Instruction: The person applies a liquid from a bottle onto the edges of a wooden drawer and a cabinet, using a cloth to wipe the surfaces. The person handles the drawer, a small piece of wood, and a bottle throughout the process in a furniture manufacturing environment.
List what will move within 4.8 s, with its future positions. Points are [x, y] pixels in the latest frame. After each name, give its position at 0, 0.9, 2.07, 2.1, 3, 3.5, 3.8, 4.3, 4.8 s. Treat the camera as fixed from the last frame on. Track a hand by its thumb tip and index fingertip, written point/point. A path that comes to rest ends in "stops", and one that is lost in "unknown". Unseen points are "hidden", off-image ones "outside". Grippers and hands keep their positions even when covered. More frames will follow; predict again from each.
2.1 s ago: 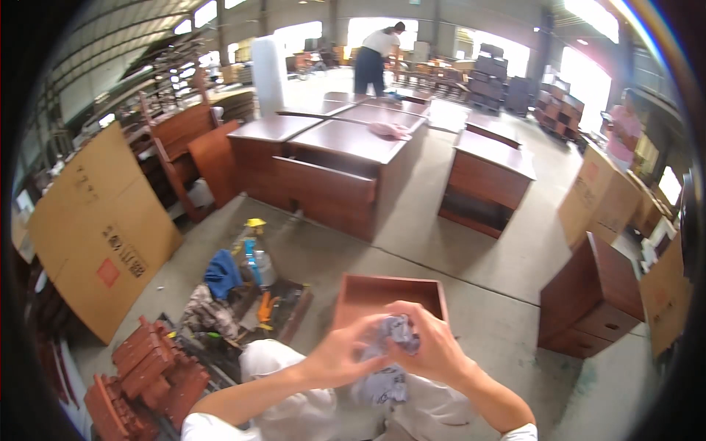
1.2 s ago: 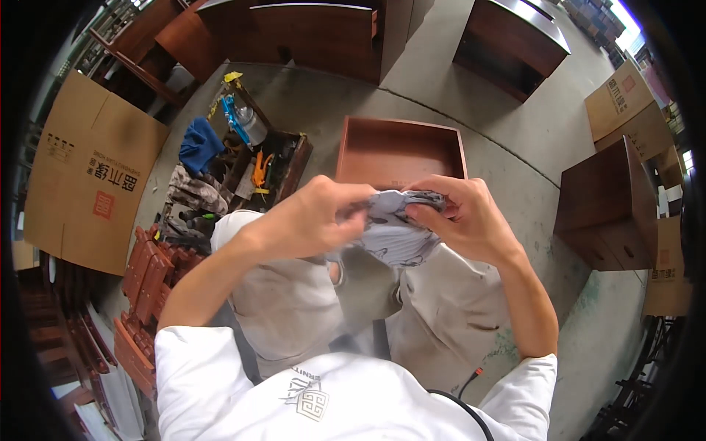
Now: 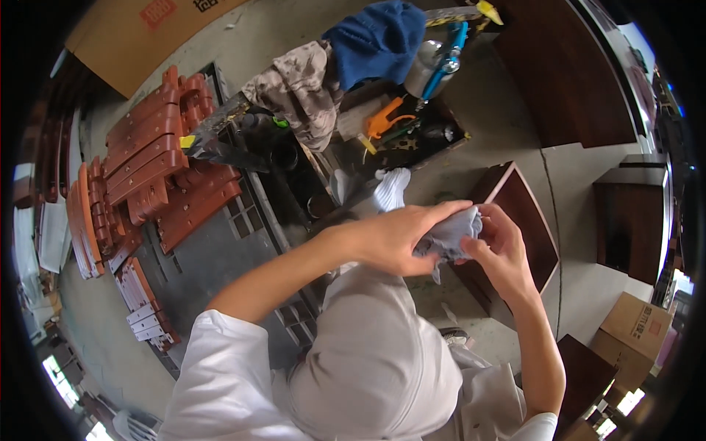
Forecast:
large pale striped rag: [441, 229] [409, 252] [402, 234] [403, 230] [439, 209] [437, 216] [443, 225] [429, 228] [422, 224]
flat metal blade: hidden hidden [383, 138] [398, 139] [446, 217] [426, 220] [427, 230] [423, 207] [442, 233]
left hand: [432, 259]/[468, 204] [411, 264]/[404, 269] [394, 235]/[395, 227] [394, 230]/[395, 222] [438, 230]/[438, 210] [426, 229]/[422, 218] [428, 232]/[422, 225] [423, 217]/[422, 217] [416, 209]/[417, 209]
right hand: [465, 237]/[465, 217] [350, 154]/[345, 151] [384, 130]/[388, 127] [402, 129]/[406, 126] [447, 222]/[452, 223] [456, 226]/[469, 211] [445, 233]/[451, 209] [421, 250]/[436, 217] [453, 249]/[463, 240]

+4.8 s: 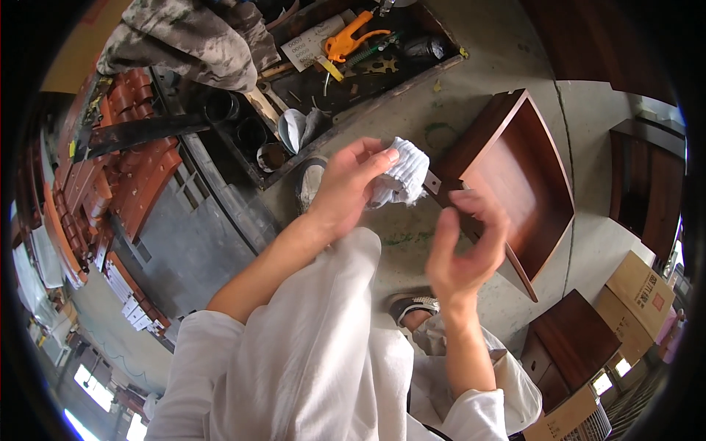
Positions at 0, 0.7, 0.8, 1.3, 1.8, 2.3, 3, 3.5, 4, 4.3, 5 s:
large pale striped rag: [402, 172] [401, 171] [398, 169] [397, 175] [399, 183] [404, 206] [404, 217] [390, 206] [408, 193] [417, 193] [440, 143]
flat metal blade: [430, 183] [419, 189] [417, 183] [422, 186] [428, 194] [440, 207] [439, 212] [438, 216] [453, 208] [454, 202] [442, 185]
left hand: [391, 152]/[394, 150] [410, 166]/[398, 145] [414, 170]/[405, 156] [404, 176]/[412, 148] [405, 179]/[413, 167] [418, 210]/[415, 197] [416, 219]/[419, 212] [409, 210]/[411, 196] [403, 224]/[405, 135] [385, 207]/[423, 170] [433, 176]/[439, 125]
right hand: [445, 209]/[460, 198] [419, 191]/[418, 207] [420, 189]/[419, 202] [427, 197]/[417, 212] [429, 204]/[421, 220] [442, 215]/[440, 235] [443, 225]/[446, 245] [456, 226]/[450, 248] [470, 218]/[461, 244] [474, 215]/[463, 241] [456, 198]/[448, 226]

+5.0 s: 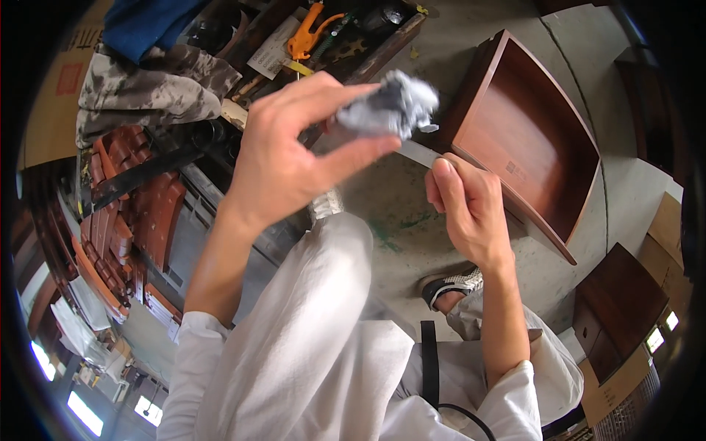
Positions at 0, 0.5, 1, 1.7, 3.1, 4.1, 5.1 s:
large pale striped rag: [388, 108] [409, 153] [388, 166] [372, 202] [395, 156] [346, 209] [160, 156]
flat metal blade: [419, 153] hidden hidden [451, 164] hidden [555, 110] hidden
left hand: [390, 146]/[381, 89] [380, 220]/[377, 153] [383, 205]/[390, 181] [369, 218]/[373, 175] [324, 194]/[372, 186] [334, 211]/[339, 203] [43, 255]/[39, 191]
right hand: [437, 164]/[439, 198] [436, 184]/[440, 192] [419, 215]/[438, 216] [490, 188]/[486, 208] [411, 188]/[420, 192] [593, 161]/[564, 190] [329, 105]/[344, 75]

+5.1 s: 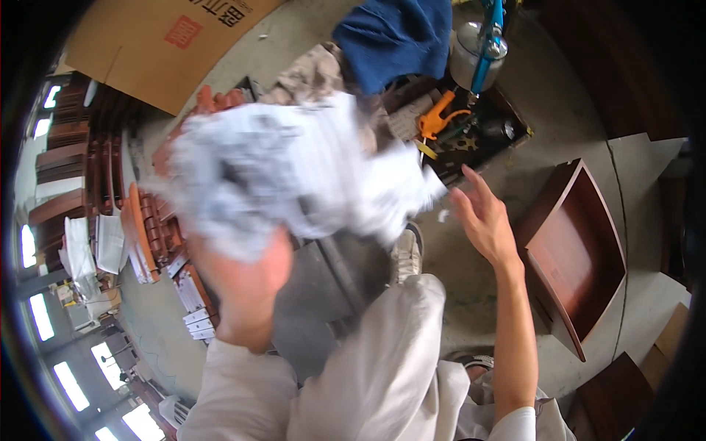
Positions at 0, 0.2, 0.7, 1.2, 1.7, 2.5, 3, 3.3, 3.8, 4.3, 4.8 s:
large pale striped rag: [303, 171] [248, 191] [276, 169] [253, 142] stops
small pale cloth scrap: hidden hidden [119, 104] hidden [559, 404] [553, 375] [575, 366] [573, 366] [549, 370] [525, 382] [532, 377]
white squeeze bottle: hidden hidden hidden [516, 336] [516, 336] [519, 341] [557, 330] [556, 327] [547, 332] [544, 354] [539, 370]
wooden drawer: [571, 254] [571, 254] [571, 254] [571, 254] [571, 254] [571, 254] [567, 266] [566, 263] [553, 261] [542, 264] [542, 264]
left hand: [172, 195]/[198, 128] [127, 149]/[147, 119] [85, 131]/[113, 90] unknown
right hand: [455, 194]/[466, 171] [498, 251]/[498, 235] [562, 385]/[568, 365] unknown

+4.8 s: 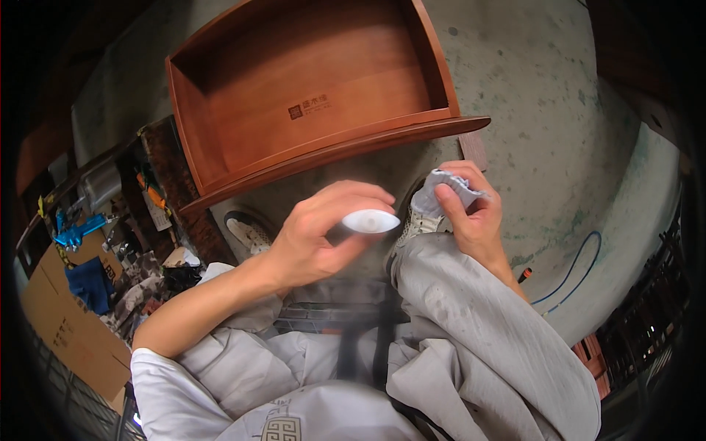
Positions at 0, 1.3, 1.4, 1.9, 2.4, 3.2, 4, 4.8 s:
small pale cloth scrap: [443, 193] [413, 201] [407, 189] [310, 55] [301, 46] stops
white squeeze bottle: [370, 223] [401, 225] [393, 223] [311, 86] stops
reddish sandpaper piece: [472, 149] [472, 149] [472, 153] [508, 155] [487, 148] [460, 150] [453, 146] [451, 148]
left hand: [369, 235]/[387, 216] [396, 242]/[410, 225] [387, 231]/[403, 213] [330, 93]/[321, 76] [333, 84]/[320, 69] [336, 84]/[321, 71] stops
right hand: [436, 191]/[438, 181] [458, 174]/[454, 154] [474, 157]/[479, 145] [493, 161]/[498, 154] [474, 175]/[476, 156] [453, 149]/[451, 145] [448, 146]/[445, 144] [447, 147]/[447, 145]

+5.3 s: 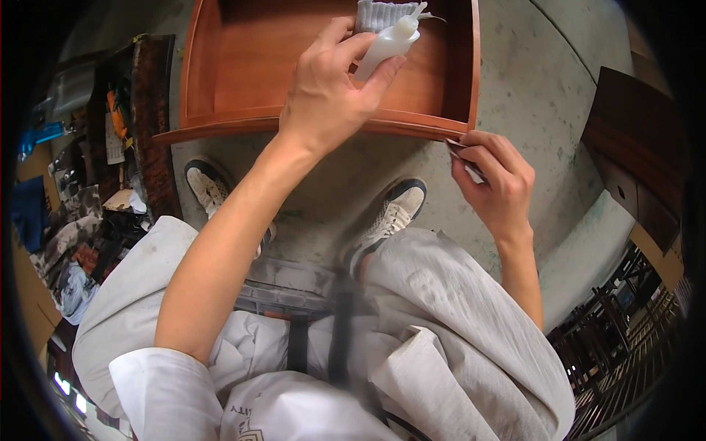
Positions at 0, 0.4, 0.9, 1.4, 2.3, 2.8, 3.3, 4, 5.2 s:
small pale cloth scrap: [386, 15] [407, 24] [485, 191] [469, 209] [449, 171] [450, 166] [450, 165] [451, 165] [443, 161]
white squeeze bottle: [386, 49] [397, 60] [456, 224] [409, 205] [394, 180] [397, 179] [397, 180] [400, 180] [385, 168]
reddish sandpaper piece: [466, 160] [485, 206] [487, 188] [488, 168] stops
left hand: [402, 64]/[386, 46] [403, 77]/[402, 49] [441, 228]/[471, 215] [406, 214]/[423, 199] [414, 180]/[404, 184] [418, 178]/[405, 183] [419, 176]/[408, 183] [421, 179]/[410, 186] [406, 172]/[391, 174]
right hand: [462, 158]/[468, 157] [475, 200]/[485, 195] [495, 222]/[499, 153] [468, 198]/[469, 187] [446, 159]/[443, 161] [448, 151]/[444, 154] [447, 151]/[443, 154] [449, 150]/[445, 157] [445, 144]/[442, 148]

